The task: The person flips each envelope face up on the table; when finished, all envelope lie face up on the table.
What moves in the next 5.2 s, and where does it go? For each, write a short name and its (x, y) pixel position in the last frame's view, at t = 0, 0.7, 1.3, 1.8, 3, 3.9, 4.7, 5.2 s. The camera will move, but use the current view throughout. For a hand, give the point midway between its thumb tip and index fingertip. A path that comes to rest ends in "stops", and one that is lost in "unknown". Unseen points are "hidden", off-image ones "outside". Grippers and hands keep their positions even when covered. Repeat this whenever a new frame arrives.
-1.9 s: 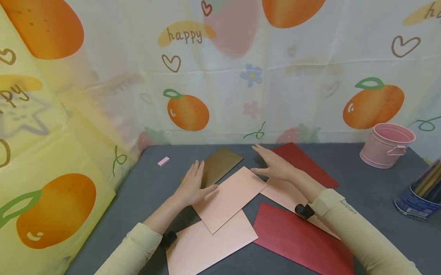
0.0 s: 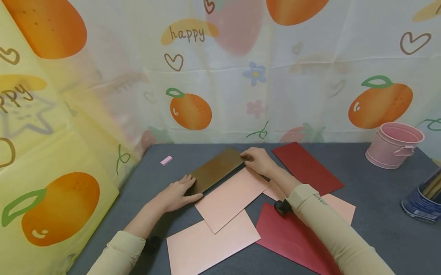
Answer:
gold envelope: (214, 170) (214, 164) (213, 163) (212, 161) (211, 154) (214, 154) stops
left hand: (195, 186) (186, 177) (179, 164) (178, 164) (179, 166) (180, 161) (185, 158) (188, 160)

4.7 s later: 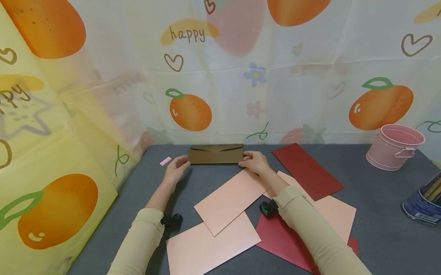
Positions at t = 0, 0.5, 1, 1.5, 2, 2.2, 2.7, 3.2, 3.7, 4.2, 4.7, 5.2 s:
pink envelope: (232, 201) (232, 201) (232, 201) (232, 201) (232, 201) (231, 201) (231, 200) (231, 200) (231, 198) (231, 195) (230, 189) (226, 184)
left hand: (185, 159) (188, 161) (187, 162) (193, 170) (207, 191) (209, 203) (210, 214) (210, 215) (210, 215) (208, 216) (200, 209) (189, 191)
right hand: (237, 157) (237, 157) (238, 158) (240, 157) (238, 174) (242, 183) (247, 187) (246, 188) (246, 189) (247, 184) (251, 177) (253, 175)

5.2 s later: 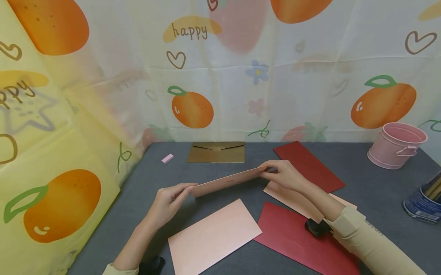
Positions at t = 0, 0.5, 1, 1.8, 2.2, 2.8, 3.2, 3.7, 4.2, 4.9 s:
pink envelope: (227, 181) (226, 178) (223, 179) (213, 178) stops
left hand: (191, 188) (187, 179) (182, 177) (176, 169) (176, 172) (180, 171) (183, 174) (183, 176) (185, 178) (198, 218)
right hand: (255, 173) (256, 174) (251, 172) (241, 172) (238, 172) (237, 175) (237, 176) (237, 176) (237, 176) (230, 196)

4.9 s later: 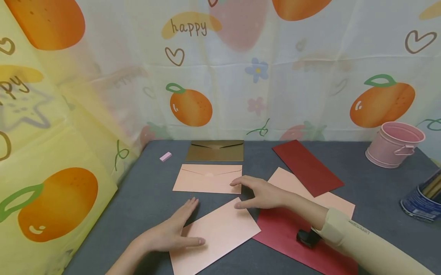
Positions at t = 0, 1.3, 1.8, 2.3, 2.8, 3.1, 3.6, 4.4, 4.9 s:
pink envelope: (212, 235) (215, 234) (210, 226) (206, 217) (205, 210) (205, 206) (200, 208) (201, 215) (201, 217)
left hand: (197, 217) (193, 244) (184, 237) (177, 226) (169, 215) (166, 202) (162, 194) (164, 203) (165, 206)
right hand: (229, 195) (235, 222) (235, 213) (237, 211) (240, 211) (238, 208) (232, 207) (235, 209) (235, 213)

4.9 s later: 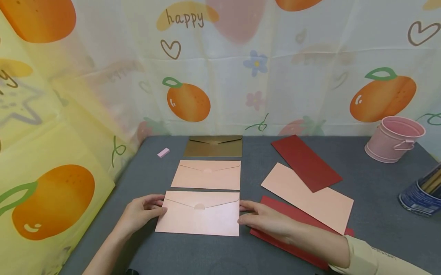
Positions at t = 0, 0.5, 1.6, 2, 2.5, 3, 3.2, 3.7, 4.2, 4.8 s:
left hand: (163, 203) (164, 204) (170, 200) (199, 193) (249, 192) (272, 181) (272, 179) (272, 179) (271, 174) (281, 170)
right hand: (234, 209) (233, 210) (240, 206) (264, 192) (294, 178) (306, 177) (306, 178) (306, 178) (305, 181) (306, 182)

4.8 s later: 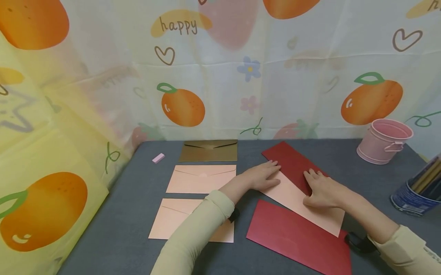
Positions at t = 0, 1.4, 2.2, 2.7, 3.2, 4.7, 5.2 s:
dark red envelope: (296, 167) (290, 164) (289, 160) (289, 158) (283, 152) (275, 151) (274, 151)
left hand: (276, 173) (267, 159) (254, 152) (248, 161) (243, 156) stops
right hand: (301, 184) (305, 175) (311, 164) (308, 167) (302, 161) (294, 155) (295, 155)

